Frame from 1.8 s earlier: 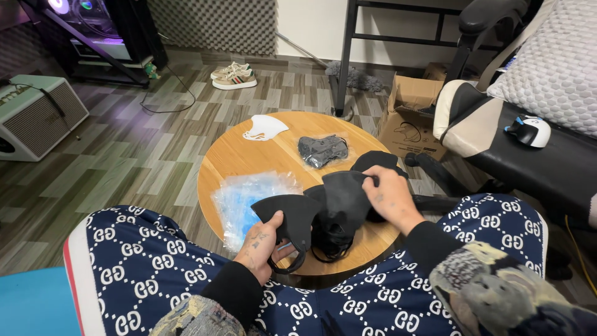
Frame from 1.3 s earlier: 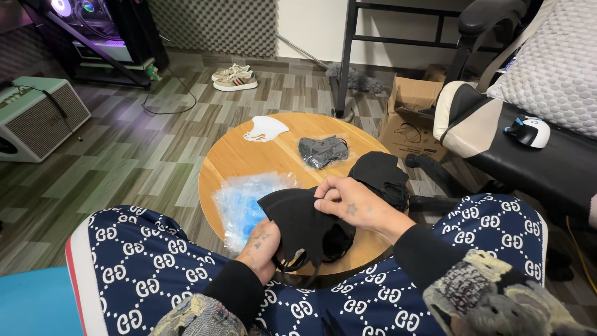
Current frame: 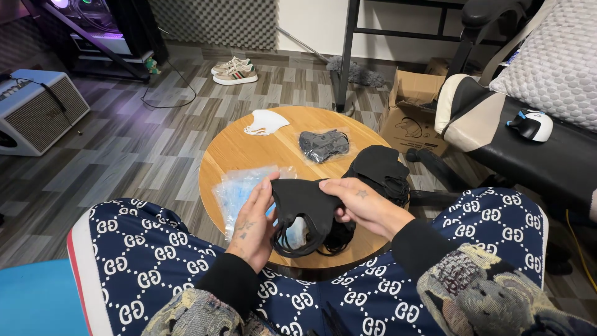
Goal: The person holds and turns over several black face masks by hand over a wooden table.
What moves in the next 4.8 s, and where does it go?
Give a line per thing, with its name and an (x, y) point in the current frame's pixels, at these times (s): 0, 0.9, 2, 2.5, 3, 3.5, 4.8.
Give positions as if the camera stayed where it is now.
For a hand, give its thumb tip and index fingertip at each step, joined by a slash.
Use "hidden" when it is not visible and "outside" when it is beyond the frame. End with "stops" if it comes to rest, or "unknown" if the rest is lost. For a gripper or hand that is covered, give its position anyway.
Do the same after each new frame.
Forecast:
stack of black face masks: (303, 209) (288, 208) (289, 208) (275, 204) (291, 209) (303, 208) (302, 212)
black face mask: hidden (332, 205) (338, 198) (305, 212) (309, 207) hidden hidden
left hand: (267, 182)/(278, 174) (281, 202)/(283, 214) (278, 205)/(283, 210) (293, 209)/(296, 209) (292, 197)/(305, 205) (290, 191)/(305, 202) (304, 199)/(305, 213)
right hand: (322, 187)/(311, 194) (331, 188)/(329, 186) (355, 178)/(352, 175) (316, 195)/(319, 195) (314, 184)/(319, 185) (311, 178)/(309, 190) (312, 184)/(314, 196)

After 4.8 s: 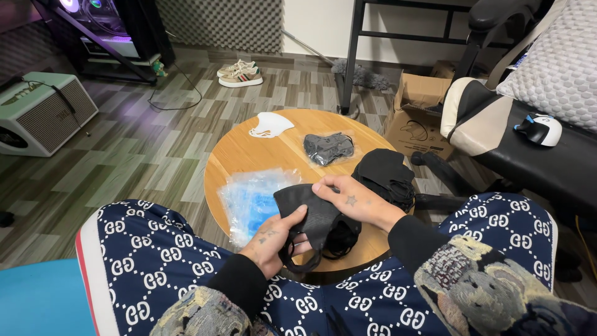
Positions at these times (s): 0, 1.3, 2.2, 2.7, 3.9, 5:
stack of black face masks: (307, 215) (292, 209) (301, 213) (310, 214) (311, 212) (296, 215)
black face mask: hidden (343, 206) (317, 212) hidden hidden hidden
left hand: (309, 202)/(310, 216) (287, 204)/(285, 212) (306, 208)/(313, 211) (296, 195)/(313, 204) (280, 180)/(298, 185) (290, 210)/(288, 217)
right hand: (317, 187)/(319, 199) (354, 186)/(353, 183) (315, 188)/(320, 189) (319, 185)/(321, 190) (320, 187)/(315, 202) (342, 216)/(348, 183)

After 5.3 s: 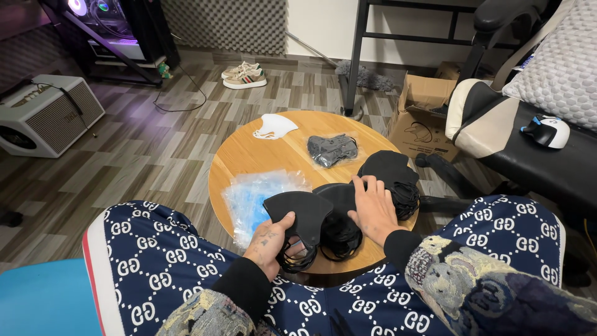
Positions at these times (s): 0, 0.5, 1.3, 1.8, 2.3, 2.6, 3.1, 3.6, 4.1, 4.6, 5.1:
stack of black face masks: (300, 216) (295, 212) (293, 213) (303, 216) (311, 217) (316, 212) (314, 214) (313, 215) (301, 213) stops
black face mask: (338, 205) (350, 197) (314, 214) (318, 213) (319, 214) hidden hidden hidden hidden hidden hidden
left hand: (294, 211)/(291, 218) (286, 210)/(291, 212) (306, 215)/(309, 211) (308, 213)/(316, 211) (301, 200)/(317, 211) (298, 192)/(309, 197) (279, 185)/(292, 183) (314, 204)/(316, 214) (296, 210)/(295, 219) stops
right hand: (351, 213)/(355, 178) (370, 181)/(370, 192) (321, 194)/(324, 193) (323, 189)/(331, 192) (323, 189)/(328, 190) (324, 184)/(327, 199) (321, 190)/(319, 206) (318, 188)/(318, 201) (345, 211)/(345, 195) (341, 218)/(348, 184) (347, 212)/(351, 188)

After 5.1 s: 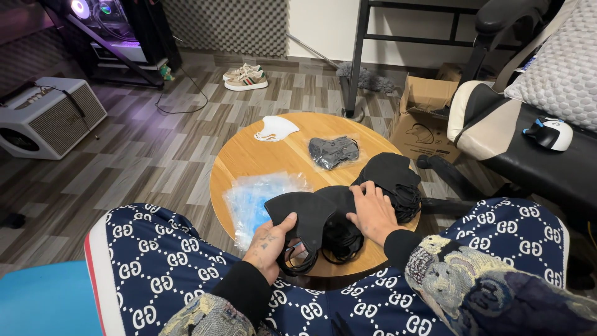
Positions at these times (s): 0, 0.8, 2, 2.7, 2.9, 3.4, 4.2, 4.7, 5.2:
stack of black face masks: (302, 217) (301, 217) (301, 218) (312, 214) (314, 212) (313, 215) (301, 217) stops
black face mask: (338, 206) (346, 197) (317, 214) hidden hidden hidden hidden hidden hidden
left hand: (294, 215)/(297, 218) (293, 214)/(298, 217) (313, 206)/(315, 213) (306, 197)/(312, 205) (285, 187)/(295, 191) (278, 186)/(292, 183) (293, 212)/(298, 217) stops
right hand: (349, 215)/(352, 191) (364, 188)/(357, 182) (324, 198)/(326, 196) (323, 190)/(324, 194) (325, 188)/(323, 204) (323, 189)/(318, 208) (344, 206)/(344, 191) (346, 219)/(348, 189) (351, 195)/(354, 192)

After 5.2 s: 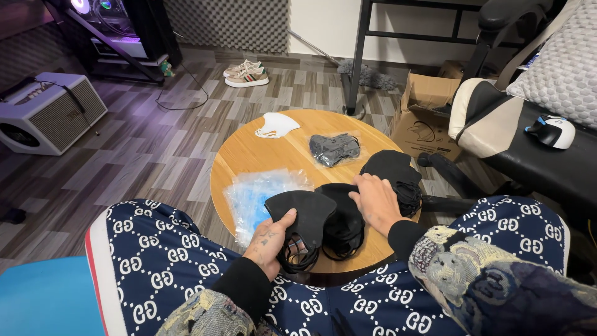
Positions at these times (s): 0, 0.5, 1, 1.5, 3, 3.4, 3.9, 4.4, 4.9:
stack of black face masks: (302, 215) (296, 211) (292, 213) (304, 215) (319, 216) (317, 215) (315, 217) (301, 213) (302, 213)
black face mask: (340, 204) (362, 194) (316, 212) (320, 212) hidden hidden hidden hidden hidden
left hand: (294, 210)/(299, 214) (289, 204)/(293, 212) (310, 200)/(311, 207) (315, 206)/(317, 211) (284, 186)/(296, 181) (283, 183)/(298, 180) (313, 210)/(310, 220) (294, 209)/(270, 220) (294, 209)/(294, 215)
right hand: (352, 193)/(355, 190) (368, 175)/(367, 167) (321, 190)/(317, 186) (317, 191)/(320, 188) (323, 188)/(321, 209) (324, 187)/(320, 206) (323, 184)/(320, 204) (346, 212)/(346, 191) (348, 211)/(351, 187)

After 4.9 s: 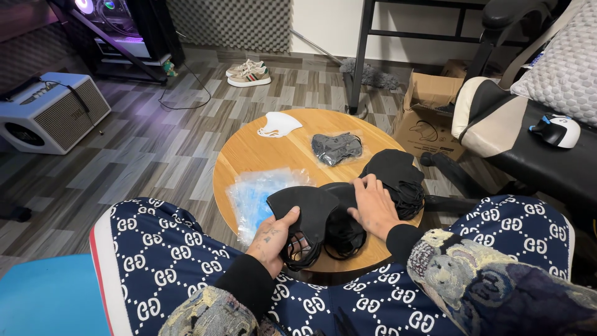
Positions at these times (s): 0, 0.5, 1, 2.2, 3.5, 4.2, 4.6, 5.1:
stack of black face masks: (304, 211) (298, 206) (294, 211) (318, 214) (316, 215) (308, 213) (307, 213) (303, 209)
black face mask: (340, 203) (368, 201) (320, 211) hidden hidden hidden hidden hidden
left hand: (297, 208)/(296, 213) (294, 203)/(294, 212) (314, 201)/(313, 208) (313, 195)/(312, 204) (315, 210)/(316, 216) (301, 211)/(305, 215) (300, 211)/(303, 216) (301, 206)/(295, 212)
right hand: (350, 210)/(353, 186) (369, 181)/(369, 185) (326, 194)/(326, 190) (327, 186)/(327, 199) (323, 183)/(325, 200) (350, 214)/(351, 186) (352, 214)/(355, 186) (366, 182)/(363, 180)

